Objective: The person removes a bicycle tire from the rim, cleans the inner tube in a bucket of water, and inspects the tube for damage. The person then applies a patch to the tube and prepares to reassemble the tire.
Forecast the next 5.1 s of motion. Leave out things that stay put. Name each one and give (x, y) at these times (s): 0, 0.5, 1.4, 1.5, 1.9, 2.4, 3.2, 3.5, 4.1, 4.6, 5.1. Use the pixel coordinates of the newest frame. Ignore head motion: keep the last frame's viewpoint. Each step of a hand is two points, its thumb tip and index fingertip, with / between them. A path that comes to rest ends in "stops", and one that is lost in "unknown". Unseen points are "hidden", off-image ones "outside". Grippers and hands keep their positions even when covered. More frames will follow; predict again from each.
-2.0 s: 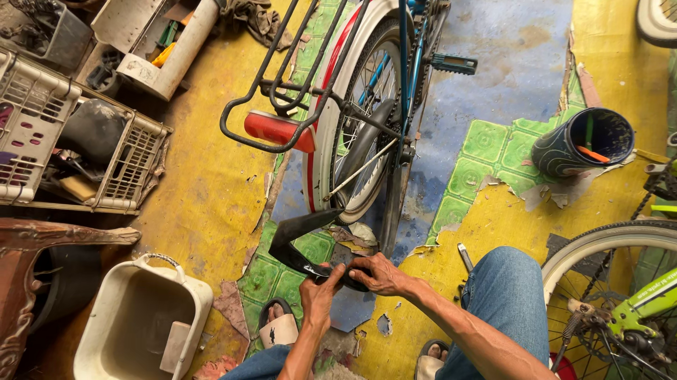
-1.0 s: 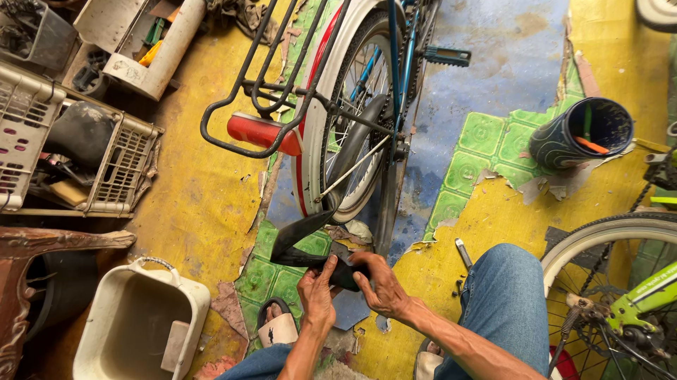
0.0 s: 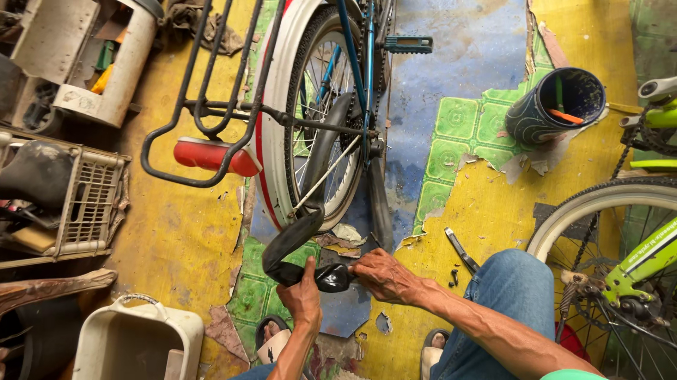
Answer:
black rubber inner tube: (286, 271) (279, 271) (287, 273) (295, 270) (291, 278) (290, 284) (301, 285) (285, 275) stops
left hand: (311, 259)/(311, 278) (305, 260)/(305, 276) (314, 263)/(316, 267) (321, 270)/(322, 263) (319, 271)/(322, 269) (312, 280)/(305, 273) (330, 280)/(327, 269) (315, 272)/(313, 272) (303, 281)/(307, 294) (303, 282)/(304, 288) (309, 282)/(310, 280)
right hand: (358, 281)/(353, 271) (357, 286)/(357, 284) (362, 273)/(356, 267) (361, 266)/(355, 257) (342, 269)/(354, 268) (327, 275)/(329, 261) (339, 277)/(341, 255) (332, 276)/(334, 276) (324, 286)/(328, 278) (315, 282)/(311, 271) (313, 283)/(314, 276)

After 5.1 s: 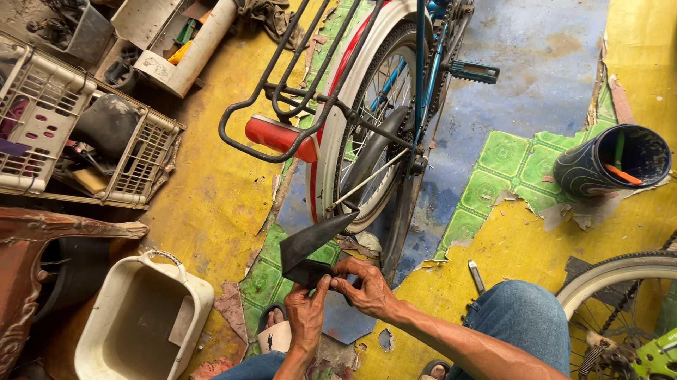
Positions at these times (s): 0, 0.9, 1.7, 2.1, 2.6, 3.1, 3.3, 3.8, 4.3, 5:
black rubber inner tube: (303, 269) (300, 267) (299, 264) (300, 266) (299, 265) (302, 268) (302, 266) (301, 266) (304, 264) (322, 262)
left hand: (327, 279)/(328, 278) (318, 272)/(315, 295) (317, 269)/(321, 276) (320, 273)/(324, 282) (321, 274)/(323, 274) (325, 278)/(327, 281) (328, 278)/(328, 282) (328, 279)/(328, 279) (328, 278)/(328, 274) (335, 276)/(334, 283)
right hand: (332, 280)/(333, 275) (341, 275)/(332, 267) (338, 283)/(339, 265) (339, 278)/(341, 264) (338, 281)/(339, 269) (339, 279)/(339, 271) (339, 279)/(339, 267) (340, 280)/(339, 265) (338, 281)/(343, 273) (346, 273)/(353, 270)

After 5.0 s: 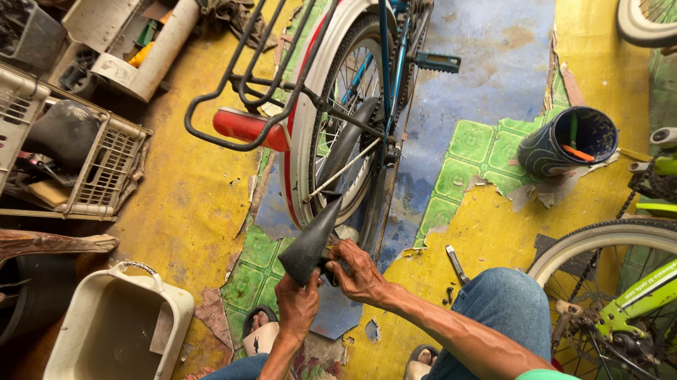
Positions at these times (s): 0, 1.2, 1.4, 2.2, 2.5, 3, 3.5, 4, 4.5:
black rubber inner tube: (303, 256) (292, 254) (293, 252) (296, 257) (287, 263) (299, 256) (289, 253) (299, 256) (312, 249)
left hand: (317, 270)/(316, 276) (317, 275)/(325, 276) (318, 276)/(326, 283) (319, 274)/(324, 278) (324, 273)/(331, 273) (326, 279)/(330, 278) (317, 275)/(320, 275) (323, 275)/(330, 281) (326, 280)/(327, 284)
right hand: (327, 265)/(334, 261) (324, 267)/(329, 265) (325, 268)/(329, 265) (329, 268)/(331, 266) (333, 264)/(336, 263) (334, 267)/(335, 266) (323, 274)/(317, 274) (327, 266)/(332, 268) (330, 266)/(324, 259)

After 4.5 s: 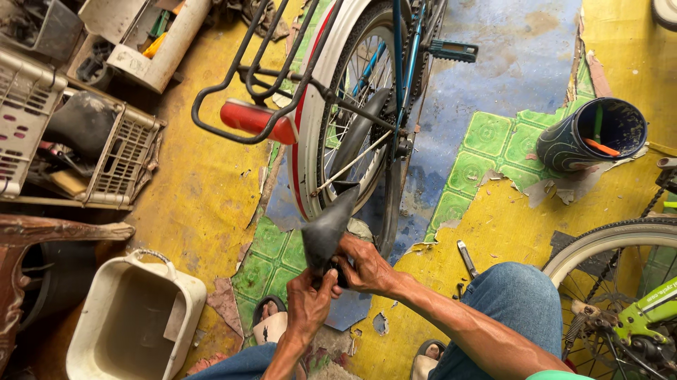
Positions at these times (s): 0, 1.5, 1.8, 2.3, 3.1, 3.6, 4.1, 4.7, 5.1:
black rubber inner tube: (322, 241) (305, 249) (306, 250) (291, 257) (294, 258) (308, 254) (303, 252) (314, 250) (336, 252)
left hand: (334, 272)/(336, 276) (331, 278)/(331, 281) (331, 279)/(329, 281) (322, 279)/(323, 272) (327, 280)/(327, 275) (331, 281)/(332, 277) (330, 276)/(331, 275) (328, 276)/(329, 272) (334, 281)/(335, 274)
right hand: (339, 258)/(333, 251) (330, 265)/(333, 259) (331, 268)/(333, 262) (329, 279)/(331, 260) (338, 275)/(336, 265) (344, 270)/(345, 269) (340, 268)/(339, 265) (340, 268)/(338, 265) (337, 271)/(331, 260)

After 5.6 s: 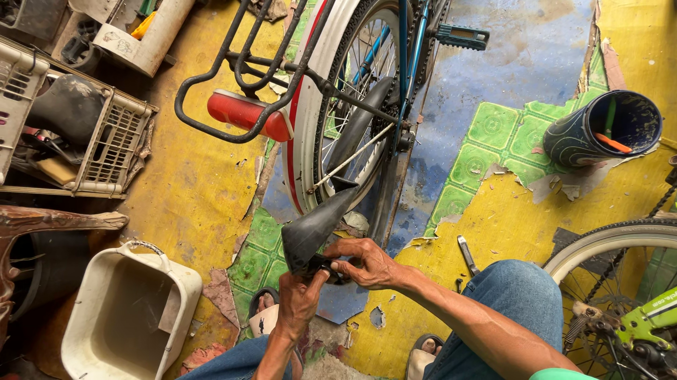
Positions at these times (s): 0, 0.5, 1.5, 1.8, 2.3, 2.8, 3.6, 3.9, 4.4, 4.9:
black rubber inner tube: (304, 245) (341, 253) (314, 247) (340, 252) (287, 250) (281, 254) (289, 252) (284, 253) (280, 255) (293, 251)
left hand: (324, 271)/(325, 275) (334, 273)/(330, 275) (327, 266)/(328, 278) (332, 273)/(328, 277) (310, 269)/(319, 277) (303, 271)/(307, 268) (308, 268)/(312, 265) (303, 269)/(306, 270) (302, 269)/(307, 273) (314, 265)/(314, 250)
right hand: (334, 265)/(327, 257) (343, 266)/(336, 266) (339, 262)/(332, 256) (342, 267)/(334, 263) (335, 266)/(328, 261) (340, 278)/(332, 263) (341, 273)/(342, 266) (335, 275)/(341, 267) (333, 272)/(335, 266) (336, 264)/(341, 273)

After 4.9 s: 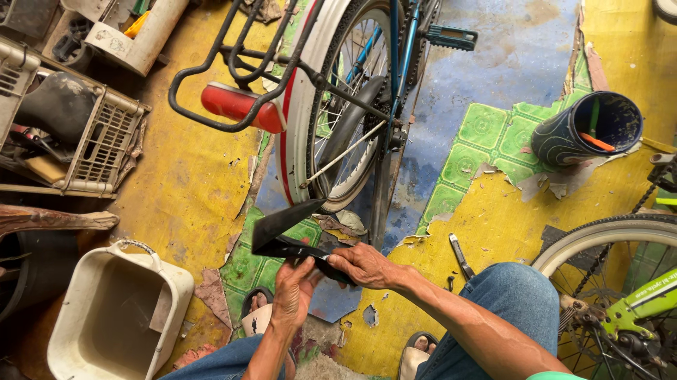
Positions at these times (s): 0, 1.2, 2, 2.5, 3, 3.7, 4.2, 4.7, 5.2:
black rubber inner tube: (286, 247) (303, 254) (313, 251) (282, 252) (272, 246) (277, 250) (276, 250) (282, 253) (283, 254)
left hand: (307, 261)/(307, 247) (303, 258)/(313, 259) (319, 266)/(326, 264) (314, 261)/(317, 256) (280, 253)/(286, 245) (287, 259)/(293, 248) (285, 257)/(286, 245) (296, 260)/(302, 260) (296, 265)/(300, 265)
right hand: (329, 259)/(334, 269) (325, 264)/(333, 250) (333, 264)/(330, 259) (327, 267)/(334, 264) (321, 270)/(310, 254) (316, 280)/(304, 265) (314, 276)/(312, 244) (310, 272)/(316, 261) (307, 275)/(312, 274)

